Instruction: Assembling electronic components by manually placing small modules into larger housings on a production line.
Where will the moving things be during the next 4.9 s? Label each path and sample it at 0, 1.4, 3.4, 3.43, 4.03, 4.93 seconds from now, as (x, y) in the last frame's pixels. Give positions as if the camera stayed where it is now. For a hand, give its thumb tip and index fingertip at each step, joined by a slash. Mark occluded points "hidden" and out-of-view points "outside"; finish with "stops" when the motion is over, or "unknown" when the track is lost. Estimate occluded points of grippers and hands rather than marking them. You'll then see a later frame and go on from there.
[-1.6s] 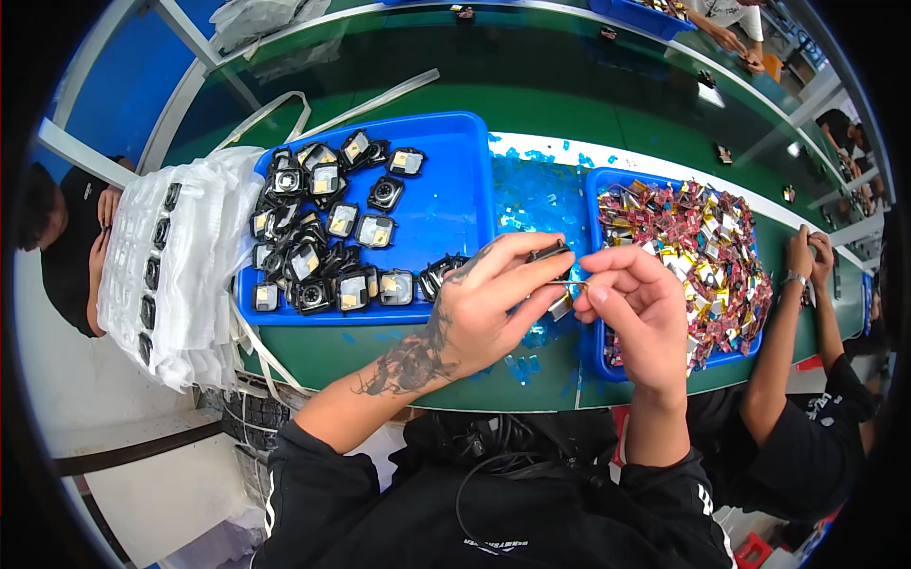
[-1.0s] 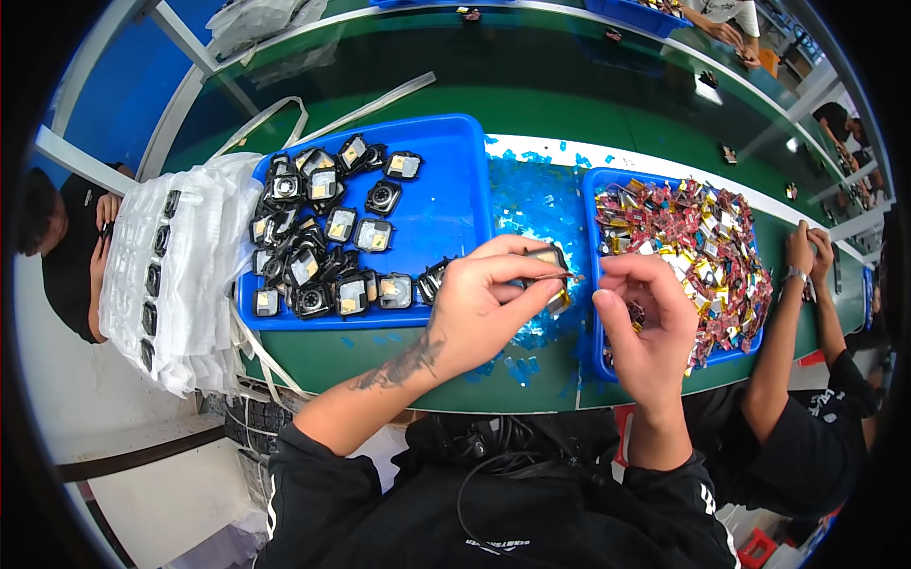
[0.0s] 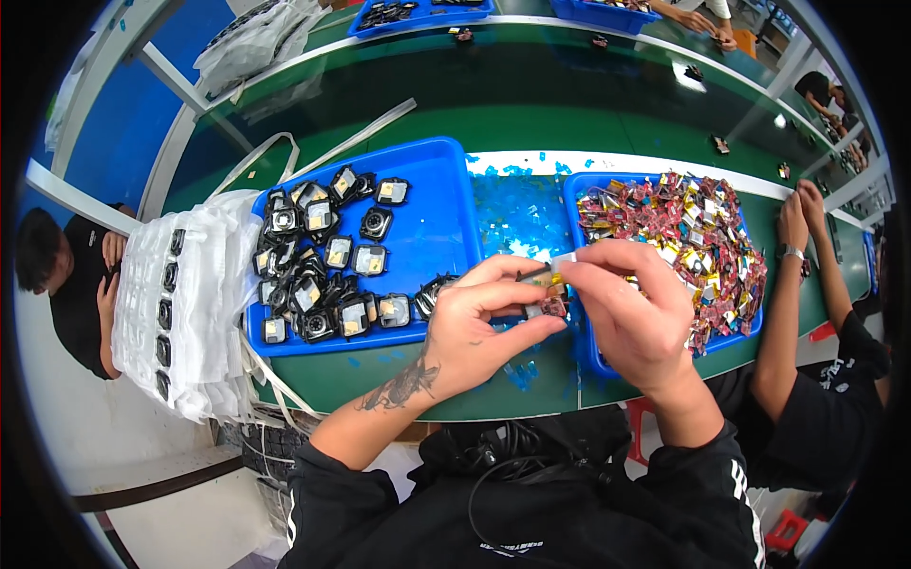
black square housing: (538, 280) (532, 297) (573, 136) stops
red circuit board with battery: (552, 299) (540, 287) (569, 132) stops
black square housing: (370, 260) (370, 260) hidden hidden (395, 246) (509, 256)
left hand: (552, 329)/(548, 289) (549, 319)/(545, 266) (387, 269)/(373, 246) (385, 270)/(374, 247) (391, 248)/(379, 238) (545, 311)/(546, 289)
right hand: (591, 273)/(581, 257) (574, 288)/(591, 269) (594, 119)/(599, 112) (602, 119)/(606, 114) (646, 217)/(648, 203) (553, 283)/(557, 272)

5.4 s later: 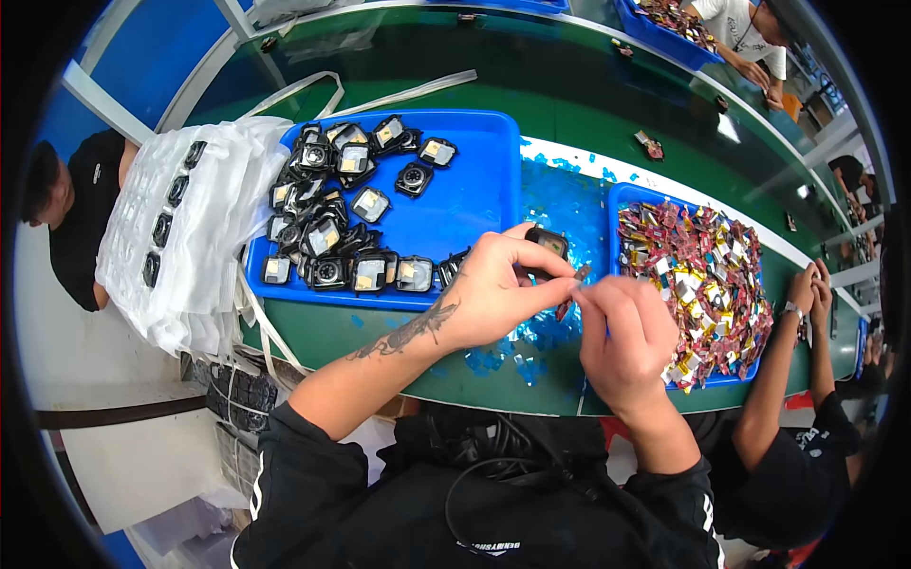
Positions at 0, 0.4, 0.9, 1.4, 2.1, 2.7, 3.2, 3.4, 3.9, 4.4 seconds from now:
black square housing: (547, 245) (552, 259) (566, 250) (576, 249) (587, 256) (598, 274) (576, 243) (572, 264) (569, 277) (577, 262)
red circuit board with battery: (569, 296) (569, 312) (560, 290) hidden hidden (625, 308) (583, 284) (585, 305) (575, 296) (577, 285)
left hand: (567, 292)/(567, 282) (568, 297)/(576, 293) (551, 272)/(569, 217) (565, 275)/(578, 228) (568, 287)/(586, 235) (569, 298)/(589, 248) (556, 280)/(580, 238) (562, 305)/(582, 282) (563, 309)/(567, 299) (565, 296)/(587, 255)
right hand: (594, 290)/(595, 288) (587, 288)/(580, 265) (576, 280)/(579, 262) (583, 277)/(588, 259) (584, 276)/(591, 266) (588, 284)/(614, 289) (595, 299)/(601, 284) (599, 311)/(607, 296) (601, 300)/(608, 295) (587, 291)/(614, 274)

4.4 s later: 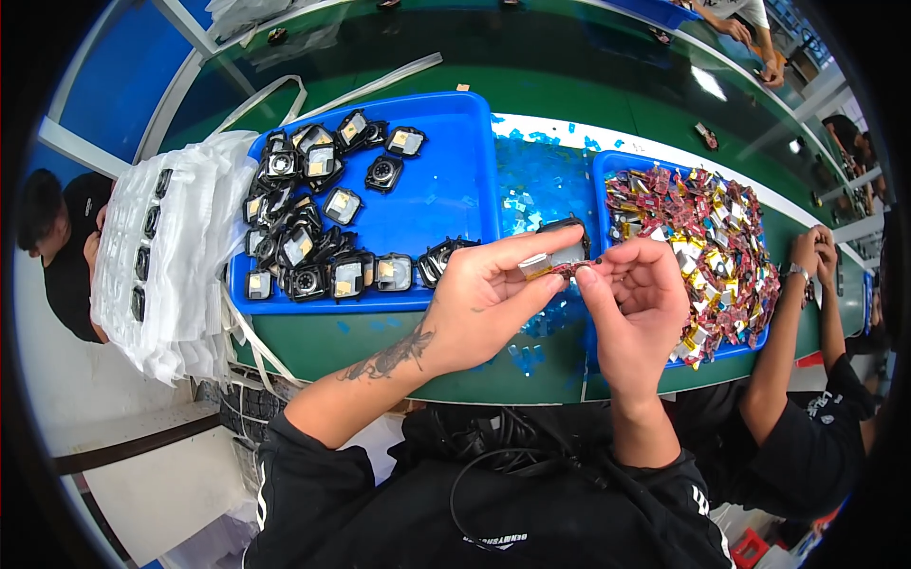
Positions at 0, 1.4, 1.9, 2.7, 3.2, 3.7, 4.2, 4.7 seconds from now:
black square housing: (564, 242) (620, 103) stops
red circuit board with battery: (564, 269) (614, 98) stops
black square housing: (342, 206) hidden (352, 198) (572, 236) (534, 246) (537, 252) (532, 252) (541, 256)
red circuit board with battery: hidden hidden (658, 202) (595, 314) (562, 300) (566, 300) (565, 294) (570, 314)
left hand: (554, 280)/(574, 233) (344, 201)/(341, 179) (350, 208)/(331, 194) (586, 298)/(600, 267) (564, 286)/(562, 281) (569, 295)/(565, 290) (563, 288)/(561, 288) (571, 305)/(571, 292)
right hand: (578, 273)/(606, 251) (603, 91)/(614, 83) (655, 207)/(668, 200) (622, 271)/(638, 264) (581, 279)/(601, 280) (602, 269)/(608, 257) (605, 277)/(608, 273) (592, 274)/(602, 236)

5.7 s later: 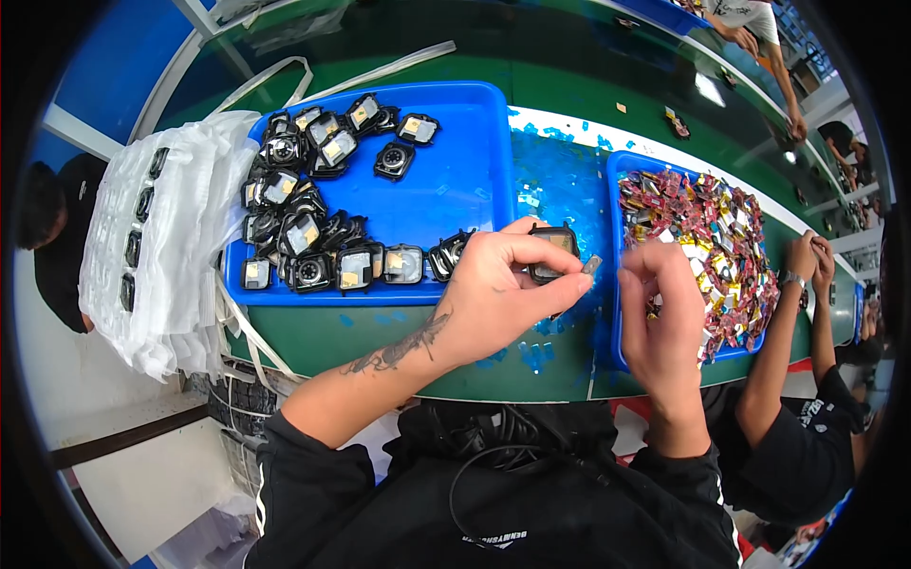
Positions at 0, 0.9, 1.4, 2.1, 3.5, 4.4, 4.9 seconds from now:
black square housing: (552, 248) (577, 240) (595, 245) (604, 259) (586, 266) (579, 250) (584, 255)
red circuit board with battery: (581, 280) (564, 292) (576, 300) hidden (597, 270) (586, 261) (578, 258)
left hand: (576, 290)/(575, 278) (565, 263)/(570, 211) (572, 281)/(584, 226) (570, 289)/(588, 232) (572, 300)/(585, 263) (575, 284)/(576, 213) (574, 279)/(577, 220)
right hand: (623, 277)/(627, 268) (588, 278)/(591, 263) (596, 268)/(599, 260) (600, 274)/(618, 279) (598, 292)/(623, 260) (592, 275)/(621, 249) (586, 274)/(612, 222)

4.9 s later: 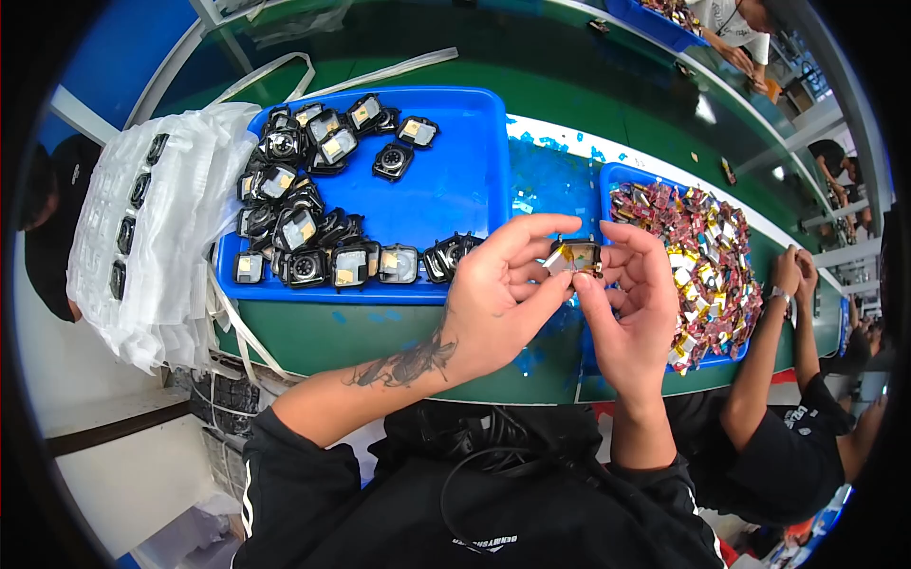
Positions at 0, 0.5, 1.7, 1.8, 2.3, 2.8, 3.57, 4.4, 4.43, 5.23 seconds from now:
black square housing: (578, 259) (568, 243) (656, 129) stops
red circuit board with battery: (572, 262) (563, 244) (654, 125) stops
black square housing: hidden hidden (489, 177) (529, 197) (527, 224) (536, 214) (552, 240) (567, 234) (566, 235) (588, 242)
left hand: (567, 283)/(571, 226) (570, 272)/(567, 200) (497, 176)/(504, 164) (534, 193)/(539, 176) (539, 223)/(546, 188) (558, 256)/(574, 225) (568, 276)/(576, 263) (554, 257)/(565, 191) (556, 261)/(566, 197) (572, 284)/(587, 223)
right hand: (578, 279)/(605, 229) (580, 260)/(593, 206) (691, 255)/(695, 242) (699, 257)/(705, 246) (738, 253)/(737, 249) (714, 259)/(723, 245) (585, 275)/(603, 276) (595, 263)/(603, 246) (585, 260)/(593, 243) (582, 262)/(589, 256)

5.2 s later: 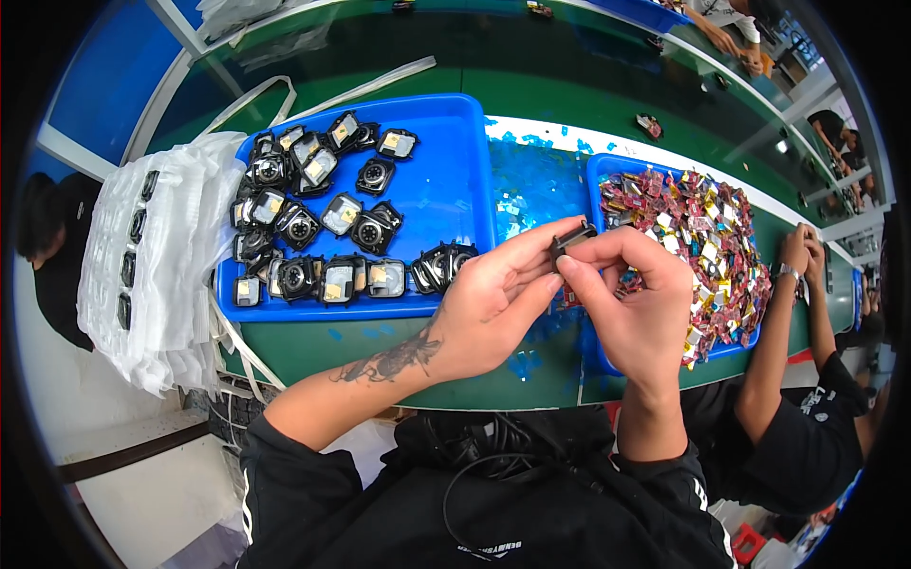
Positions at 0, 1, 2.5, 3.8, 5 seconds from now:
black square housing: (574, 242) (572, 241) (563, 258) (569, 94) (618, 106)
red circuit board with battery: (572, 296) (577, 291) (584, 282) (563, 88) (615, 100)
black square housing: (342, 213) (342, 213) (342, 213) hidden (500, 250)
left hand: (560, 286)/(572, 222) (557, 270)/(554, 195) (559, 283)/(579, 227) (390, 261)/(372, 211) (520, 244)/(516, 215)
right hand: (569, 263)/(575, 256) (587, 270)/(619, 241) (576, 279)/(601, 251) (567, 108)/(573, 90) (716, 229)/(720, 222)

